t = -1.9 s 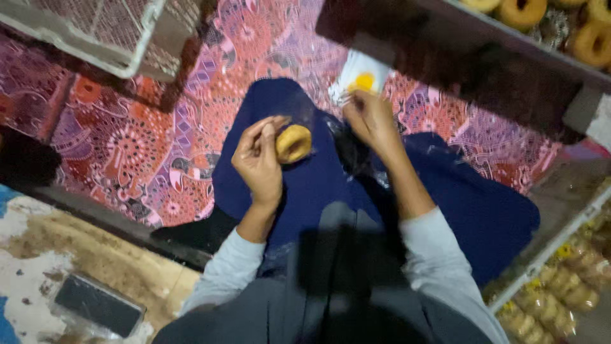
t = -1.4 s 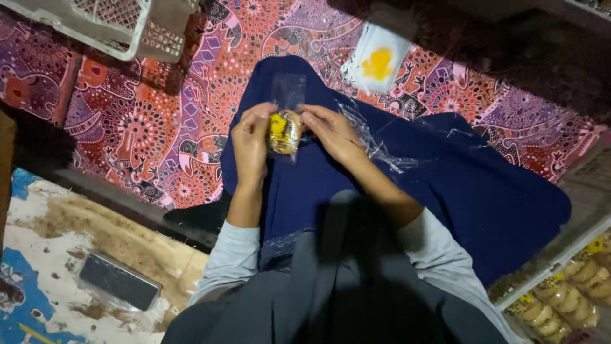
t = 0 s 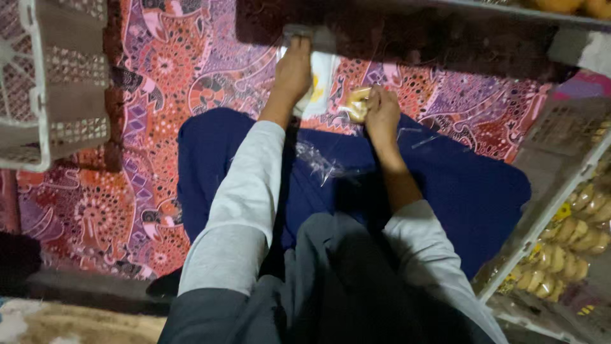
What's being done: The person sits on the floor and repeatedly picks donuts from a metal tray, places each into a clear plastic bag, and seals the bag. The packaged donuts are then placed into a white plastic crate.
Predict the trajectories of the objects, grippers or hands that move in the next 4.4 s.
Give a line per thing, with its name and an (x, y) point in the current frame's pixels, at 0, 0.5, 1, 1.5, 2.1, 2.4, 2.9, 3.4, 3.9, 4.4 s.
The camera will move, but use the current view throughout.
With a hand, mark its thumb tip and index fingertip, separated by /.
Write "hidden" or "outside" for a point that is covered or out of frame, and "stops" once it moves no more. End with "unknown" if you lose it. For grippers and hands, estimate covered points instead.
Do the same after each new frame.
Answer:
chocolate sprinkle donut: hidden hidden hidden hidden (358, 62) (342, 71) (308, 106) (280, 148) (242, 206) (238, 184)
clear plastic bag with yellow logo: (313, 81) (317, 81) (360, 57) (370, 35) (354, 44) (338, 60) (299, 99) (268, 147) (243, 198) (235, 174)
left hand: (305, 58)/(306, 39) (308, 55)/(302, 18) (341, 60)/(325, 28) outside (331, 26)/outside (356, 116)/(314, 85) (297, 124)/(279, 95) (293, 176)/(292, 164) (221, 169)/(226, 164) (208, 182)/(210, 168)
right hand: (375, 92)/(373, 88) (333, 67)/(333, 53) (355, 86)/(356, 62) unknown

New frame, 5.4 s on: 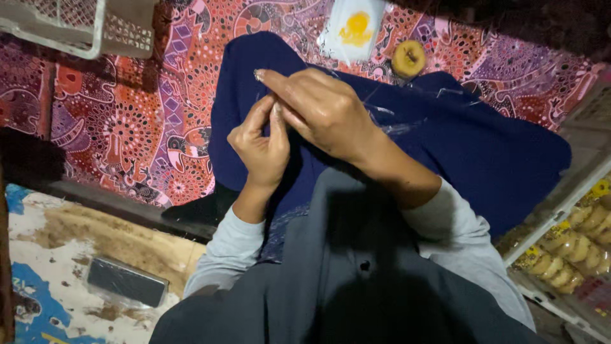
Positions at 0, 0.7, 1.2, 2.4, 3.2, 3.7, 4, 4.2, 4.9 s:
golden donut in a clear bag: (409, 58) (409, 58) (409, 58) hidden (439, 47) hidden hidden hidden hidden
chocolate sprinkle donut: hidden (288, 124) (296, 105) (407, 53) (447, 22) hidden hidden hidden hidden
clear plastic bag with yellow logo: hidden (288, 117) (294, 99) (407, 53) (448, 20) hidden hidden hidden hidden
clear plastic bag with yellow logo: hidden hidden hidden hidden hidden hidden (349, 31) (346, 31) (372, 14)
left hand: (275, 99)/(273, 89) (251, 105)/(252, 90) (260, 95)/(263, 97) (372, 42)/(375, 49) (472, 55)/(454, 10) (459, 60)/(467, 32) (344, 1)/outside (337, 6)/outside outside
right hand: (289, 104)/(278, 78) (294, 120)/(284, 100) (314, 80)/(312, 85) (429, 31)/(434, 26) (496, 41)/(494, 36) outside unknown

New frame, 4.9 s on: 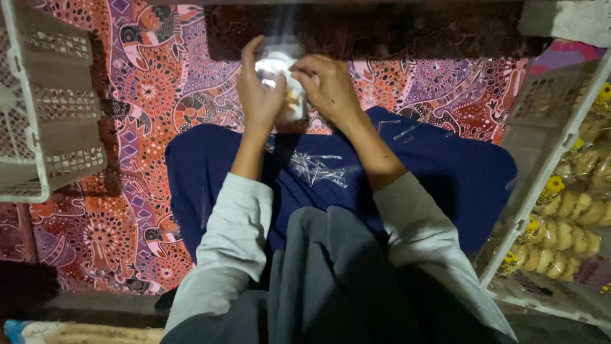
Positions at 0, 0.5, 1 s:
clear plastic bag with yellow logo: (285, 88) (292, 56) (294, 59)
left hand: (279, 74)/(261, 43) (284, 71)/(258, 35) (250, 36)/(268, 32)
right hand: (299, 78)/(299, 66) (304, 94)/(301, 65) unknown

